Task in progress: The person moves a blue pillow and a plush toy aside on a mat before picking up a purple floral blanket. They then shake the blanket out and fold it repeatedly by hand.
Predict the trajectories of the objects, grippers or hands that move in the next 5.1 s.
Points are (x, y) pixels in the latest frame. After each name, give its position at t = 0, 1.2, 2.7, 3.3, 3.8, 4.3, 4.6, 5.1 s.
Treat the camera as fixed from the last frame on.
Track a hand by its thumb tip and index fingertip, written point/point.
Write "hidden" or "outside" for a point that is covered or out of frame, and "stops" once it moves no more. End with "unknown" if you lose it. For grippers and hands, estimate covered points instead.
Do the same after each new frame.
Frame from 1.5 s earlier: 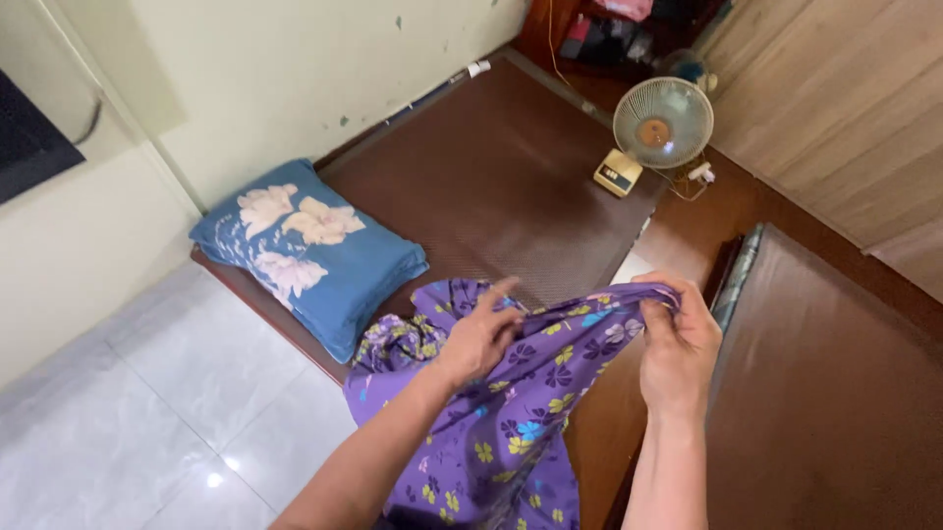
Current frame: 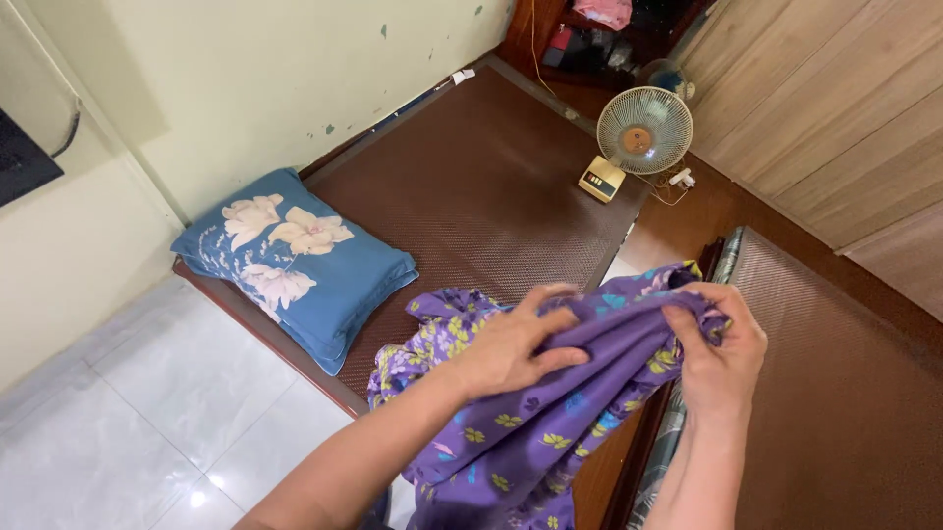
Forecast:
purple floral blanket: (530, 412) (568, 374) (543, 392) (575, 381) (558, 379) (562, 372) (571, 382) (554, 391)
left hand: (581, 362)/(573, 329) (526, 292)/(542, 277) (531, 312)/(533, 260) (480, 335)/(479, 305) (357, 341)/(361, 334) (380, 292)/(371, 286) (386, 315)/(378, 311) (388, 334)/(388, 327)
right hand: (668, 302)/(680, 294) (749, 298)/(758, 287) (686, 301)/(693, 288) (768, 257)/(773, 249) (773, 261)/(783, 251) (763, 277)/(777, 266) (798, 333)/(808, 312) (778, 312)/(786, 301)

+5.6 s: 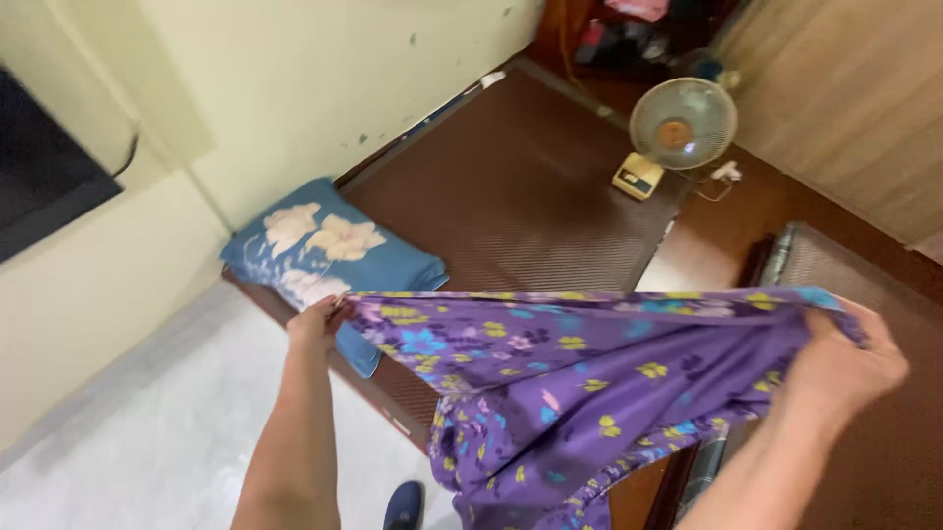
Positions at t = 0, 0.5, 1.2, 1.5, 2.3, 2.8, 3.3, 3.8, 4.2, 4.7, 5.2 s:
purple floral blanket: (567, 383) (565, 391) (561, 410) (576, 455) (566, 442) (581, 452) (545, 430) (534, 427) (512, 423) (530, 443) (519, 429)
left hand: (338, 304)/(339, 297) (325, 299)/(323, 296) (474, 255)/(490, 223) (649, 383)/(649, 316) (585, 328)/(581, 319) (594, 319)/(598, 311) (535, 259)/(538, 252) (496, 240)/(501, 234) (408, 248)/(409, 240) (482, 317)/(489, 310) (454, 239)/(457, 231)
right hand: (819, 317)/(839, 301) (800, 323)/(821, 308) (717, 297)/(709, 294) (659, 301)/(658, 297) (613, 350)/(607, 338) (622, 351)/(630, 344) (559, 367)/(558, 373) (525, 380)/(541, 381) (512, 361)/(511, 351) (497, 358)/(489, 323) (514, 358)/(528, 345)

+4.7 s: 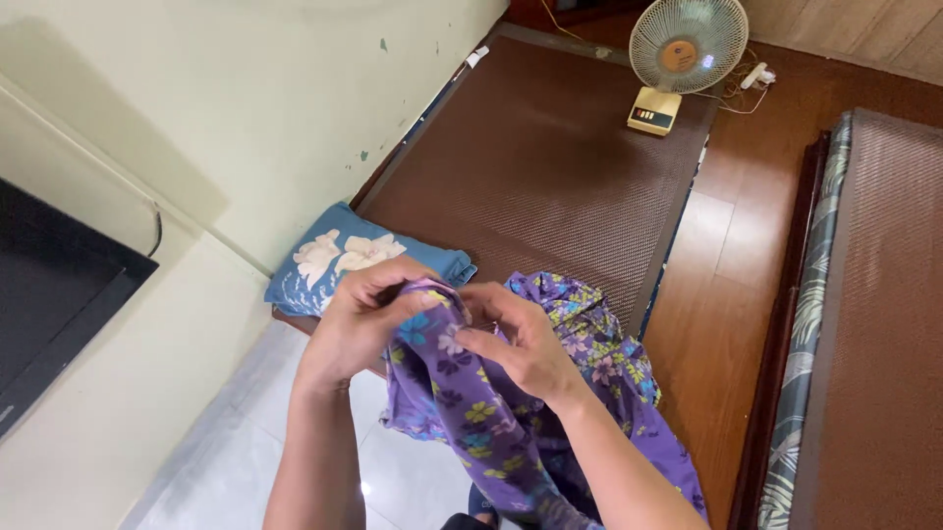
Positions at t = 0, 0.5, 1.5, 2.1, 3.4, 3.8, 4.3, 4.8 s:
purple floral blanket: (508, 412) (498, 401) (481, 361) (571, 427) (565, 246) (652, 310) (713, 390) (648, 345)
left hand: (437, 302)/(443, 294) (383, 236)/(384, 227) (296, 131)/(296, 130) (559, 356)/(569, 262) unknown
right hand: (460, 338)/(450, 306) (492, 333)/(502, 317) (529, 343)/(530, 342) (554, 300)/(548, 290) (774, 179)/(820, 164) (669, 376)/(682, 362) (753, 438)/(750, 425) (646, 365)/(677, 356)

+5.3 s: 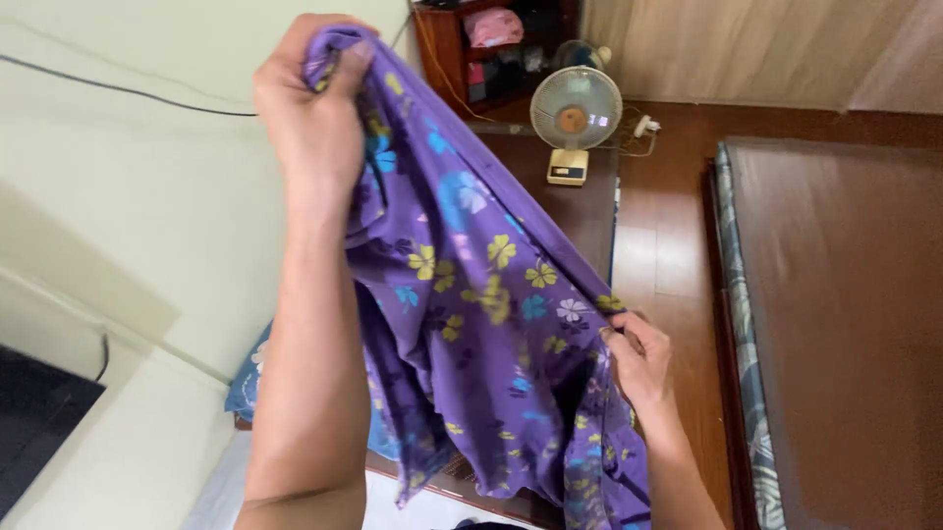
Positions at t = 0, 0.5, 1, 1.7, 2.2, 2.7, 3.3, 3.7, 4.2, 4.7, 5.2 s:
purple floral blanket: (471, 294) (500, 331) (569, 404) (484, 322) (415, 310) (502, 254) (502, 272) (519, 281) (526, 287) (539, 285) (516, 287)
left hand: (363, 51)/(362, 41) (361, 110)/(354, 109) (606, 346)/(593, 265) (460, 172)/(471, 152) (346, 89)/(340, 83) (342, 43)/(316, 41) (463, 3)/outside (475, 4)/outside (481, 8)/(464, 5) (518, 20)/(497, 18) (441, 29)/(421, 25)
right hand: (606, 336)/(606, 331) (681, 337)/(680, 327) (609, 303)/(602, 285) (532, 231)/(517, 191) (482, 288)/(475, 265) (671, 192)/(712, 184) (527, 325)/(545, 314) (529, 317)/(564, 303) (555, 317)/(567, 303) (511, 344)/(516, 331) (584, 335)/(591, 332)

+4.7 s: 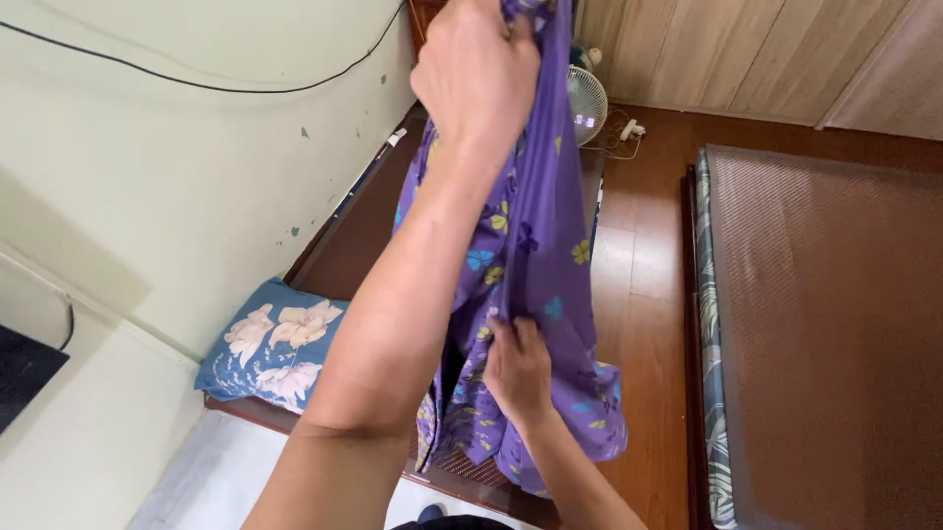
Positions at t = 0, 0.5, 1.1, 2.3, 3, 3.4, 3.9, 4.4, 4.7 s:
purple floral blanket: (523, 280) (501, 281) (490, 340) (538, 358) (526, 393) (515, 395) (539, 365) (527, 368) (505, 366)
left hand: (510, 15)/(490, 12) (434, 20)/(415, 15) (384, 231)/(368, 201) (476, 269)/(475, 267) (528, 326)/(530, 324) (504, 313)/(506, 308) (506, 269)/(504, 268) (494, 264)/(493, 264) (442, 258)/(436, 255)
right hand: (494, 338)/(499, 326) (566, 333)/(573, 329) (641, 308)/(627, 290) (661, 336)/(653, 306) (574, 366)/(565, 348) (584, 360)/(574, 340) (573, 407)/(556, 376) (547, 378)/(567, 352) (625, 353)/(626, 335)

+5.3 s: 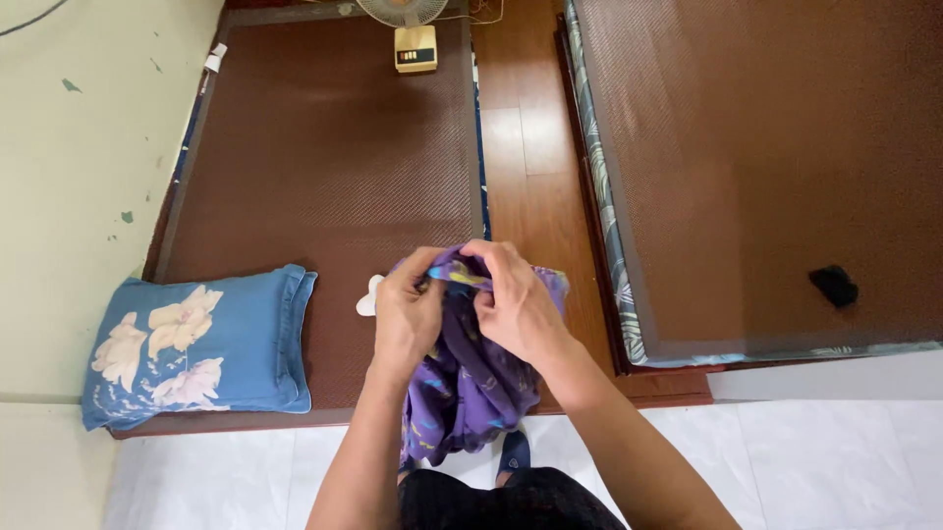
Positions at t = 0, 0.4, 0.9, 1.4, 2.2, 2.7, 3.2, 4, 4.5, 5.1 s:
purple floral blanket: (469, 361) (427, 315) (401, 335) (447, 394) (367, 370) (285, 348) (265, 356) (265, 361) (299, 346) (257, 336)
left hand: (448, 276)/(454, 255) (329, 250)/(329, 240) (266, 241)/(266, 236) (468, 307)/(443, 243) (328, 251)/(344, 244) (260, 243)/(276, 234) (271, 267)/(287, 259) (303, 291)/(295, 223) (272, 245)/(282, 231) (105, 211)/(107, 216)
right hand: (489, 289)/(476, 250) (544, 251)/(542, 235) (504, 284)/(507, 276) (464, 277)/(450, 260) (394, 291)/(362, 258) (247, 324)/(248, 266) (299, 275)/(307, 234) (339, 253)/(337, 234) (327, 283)/(338, 254) (339, 284)/(341, 269)

